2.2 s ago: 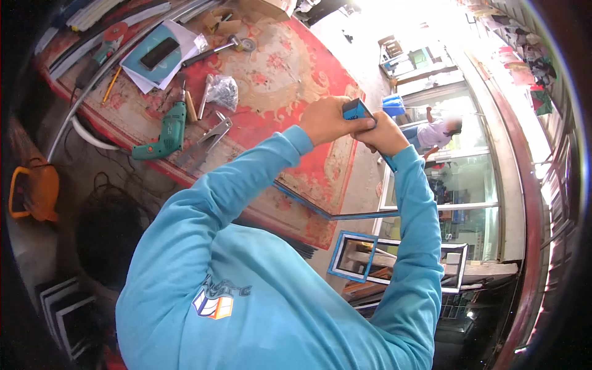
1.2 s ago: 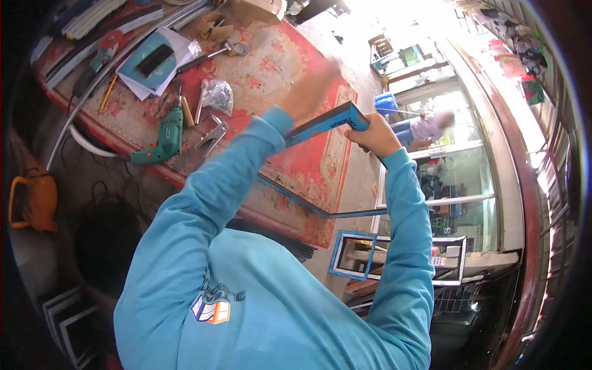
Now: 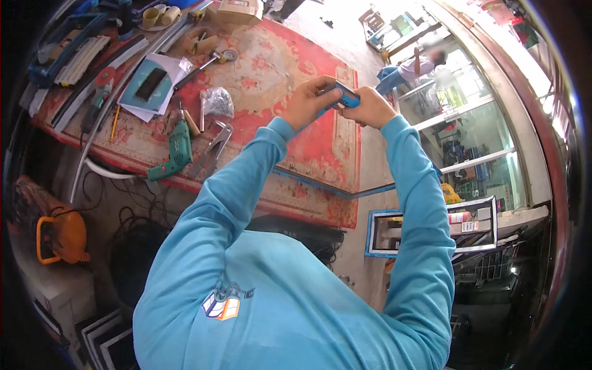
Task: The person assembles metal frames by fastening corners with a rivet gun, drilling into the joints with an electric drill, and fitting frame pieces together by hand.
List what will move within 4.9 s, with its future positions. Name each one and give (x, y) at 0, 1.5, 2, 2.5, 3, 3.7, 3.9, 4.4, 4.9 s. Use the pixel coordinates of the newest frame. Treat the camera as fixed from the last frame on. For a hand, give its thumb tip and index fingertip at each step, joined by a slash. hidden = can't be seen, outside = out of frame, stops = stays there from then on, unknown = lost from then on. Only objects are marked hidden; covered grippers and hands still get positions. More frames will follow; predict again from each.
dark rectangular metal frame with blue film: (347, 146) (350, 148) (362, 147) (397, 153) (401, 159) (407, 161) (404, 154) stops
left hand: (339, 93)/(342, 88) (338, 100)/(337, 95) (356, 90)/(356, 82) (461, 75)/(449, 64) (478, 78)/(461, 83) (477, 81)/(452, 84) (491, 23)/(477, 24) (481, 14)/(455, 7) (483, 75)/(455, 67)
right hand: (343, 113)/(349, 114) (334, 82)/(335, 81) (371, 115)/(377, 108) (435, 108)/(437, 107) (442, 119)/(445, 114) (449, 124)/(453, 120) (447, 126)/(452, 119) (444, 126)/(450, 118) (444, 122)/(449, 115)

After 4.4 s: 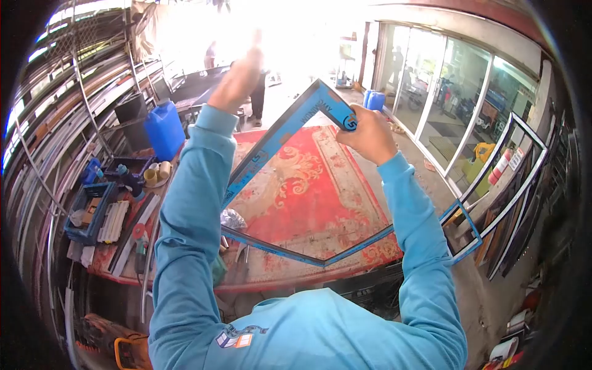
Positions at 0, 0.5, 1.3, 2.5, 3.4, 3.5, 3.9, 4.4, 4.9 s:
dark rectangular metal frame with blue film: (324, 185) (317, 184) (317, 170) (333, 179) (335, 213) (335, 219) (343, 215) (350, 197) (333, 181)
left hand: (254, 42)/(266, 45) (297, 76)/(301, 86) (300, 100)/(287, 115) (288, 86)/(306, 129) (316, 131)/(304, 161) (319, 138)/(305, 168) (327, 146)/(311, 174) (317, 120)/(314, 150) (324, 122)/(315, 136)
right hand: (339, 133)/(346, 119) (331, 132)/(339, 120) (328, 123)/(336, 116) (330, 125)/(342, 130) (347, 176)/(360, 165) (348, 180)/(362, 172) (350, 179)/(362, 171) (342, 164)/(349, 158) (337, 162)/(346, 157)

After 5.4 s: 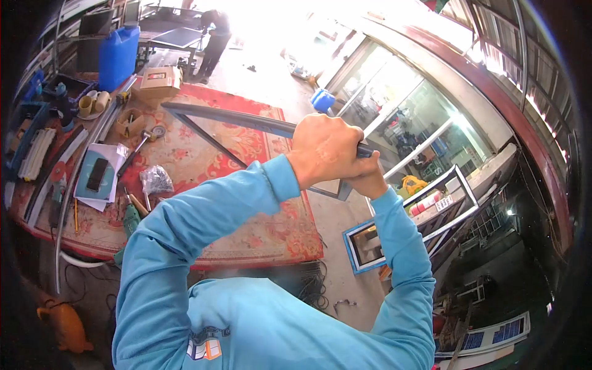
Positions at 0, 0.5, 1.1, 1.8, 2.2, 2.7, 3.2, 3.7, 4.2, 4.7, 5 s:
dark rectangular metal frame with blue film: (282, 148) (269, 142) (253, 194) (246, 203) stops
green electric drill: (130, 222) (130, 222) (130, 222) (130, 222) (130, 222) (133, 227) (167, 242) (247, 247) (242, 237) (222, 230) (220, 232)
left hand: (374, 158)/(346, 146) (315, 167)/(294, 156) (228, 234)/(216, 208) (217, 249)/(207, 232) (216, 247)/(207, 233) (163, 220)/(147, 206) (172, 235)/(159, 234) (216, 251)/(208, 230) stops
right hand: (336, 172)/(336, 162) (305, 179)/(310, 174) (242, 224)/(242, 223) (228, 248)/(226, 235) (227, 248)/(224, 235) (226, 255)/(224, 241) (196, 283)/(194, 256) (258, 266)/(260, 249) (256, 254)/(258, 237) (238, 244)/(240, 231) (237, 246)/(239, 232)

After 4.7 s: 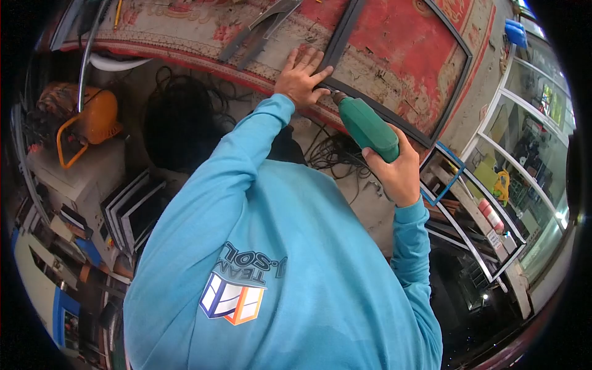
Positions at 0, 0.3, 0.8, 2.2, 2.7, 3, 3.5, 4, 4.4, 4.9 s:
green electric drill: (368, 129) (365, 128) (363, 123) (356, 109) (355, 108) (362, 112) (351, 100) (351, 96) (353, 94) (352, 86)
right hand: (369, 151)/(384, 125) (365, 150)/(382, 124) (366, 146)/(381, 118) (359, 133)/(374, 103) (360, 129)/(373, 103) (369, 138)/(382, 112) (358, 122)/(371, 98) (357, 119)/(372, 94) (358, 117)/(372, 93) (357, 106)/(371, 87)

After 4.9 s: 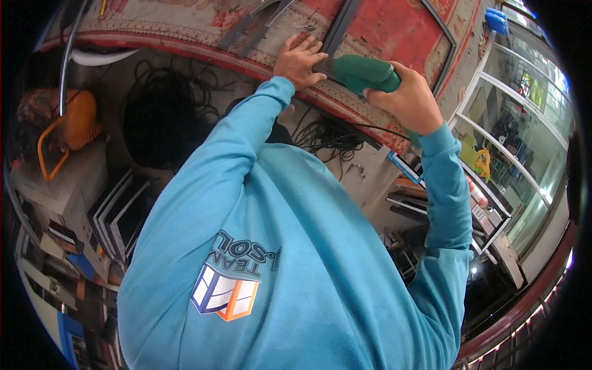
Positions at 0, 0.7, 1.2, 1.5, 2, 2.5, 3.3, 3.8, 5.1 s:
green electric drill: (365, 75) (358, 72) (391, 103) (409, 134) (239, 60) (194, 4) (187, 14) stops
hand rivet gun: (257, 20) (257, 20) (257, 20) (257, 20) (257, 20) (274, 7) (354, 195) hidden (377, 156)
left hand: (323, 76)/(325, 54) (323, 76)/(325, 54) (322, 77)/(326, 57) (300, 133)/(297, 124) (260, 61)/(232, 34) (211, 9)/outside outside outside (281, 26)/(279, 27)
right hand: (371, 94)/(380, 76) (368, 89)/(376, 71) (402, 127)/(403, 103) (414, 161)/(419, 137) (320, 103)/(318, 77) (252, 9)/(306, 0) (338, 199)/(341, 201) (305, 217)/(307, 219) (353, 165)/(355, 150)

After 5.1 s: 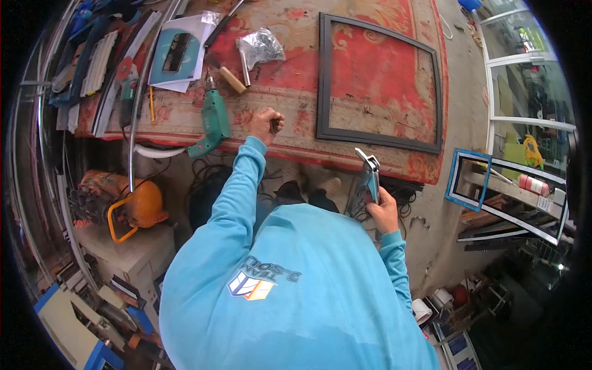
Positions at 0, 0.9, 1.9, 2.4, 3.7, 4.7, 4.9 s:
hand rivet gun: (367, 182) (343, 168) (343, 169) (339, 164) (330, 141) (332, 158) (335, 159)
small rivet: (276, 124) (321, 126) (330, 131) hidden hidden hidden hidden
left hand: (276, 113)/(275, 114) (313, 119)/(317, 126) (330, 127)/(329, 139) (325, 142)/(314, 121) (323, 130)/(333, 144) (308, 122)/(329, 137) (319, 120)/(332, 138)
right hand: (369, 204)/(367, 190) (351, 191)/(345, 170) (343, 187)/(337, 169) (343, 147)/(340, 159) (333, 157)/(338, 152) (329, 182)/(332, 180) (334, 187)/(341, 182)

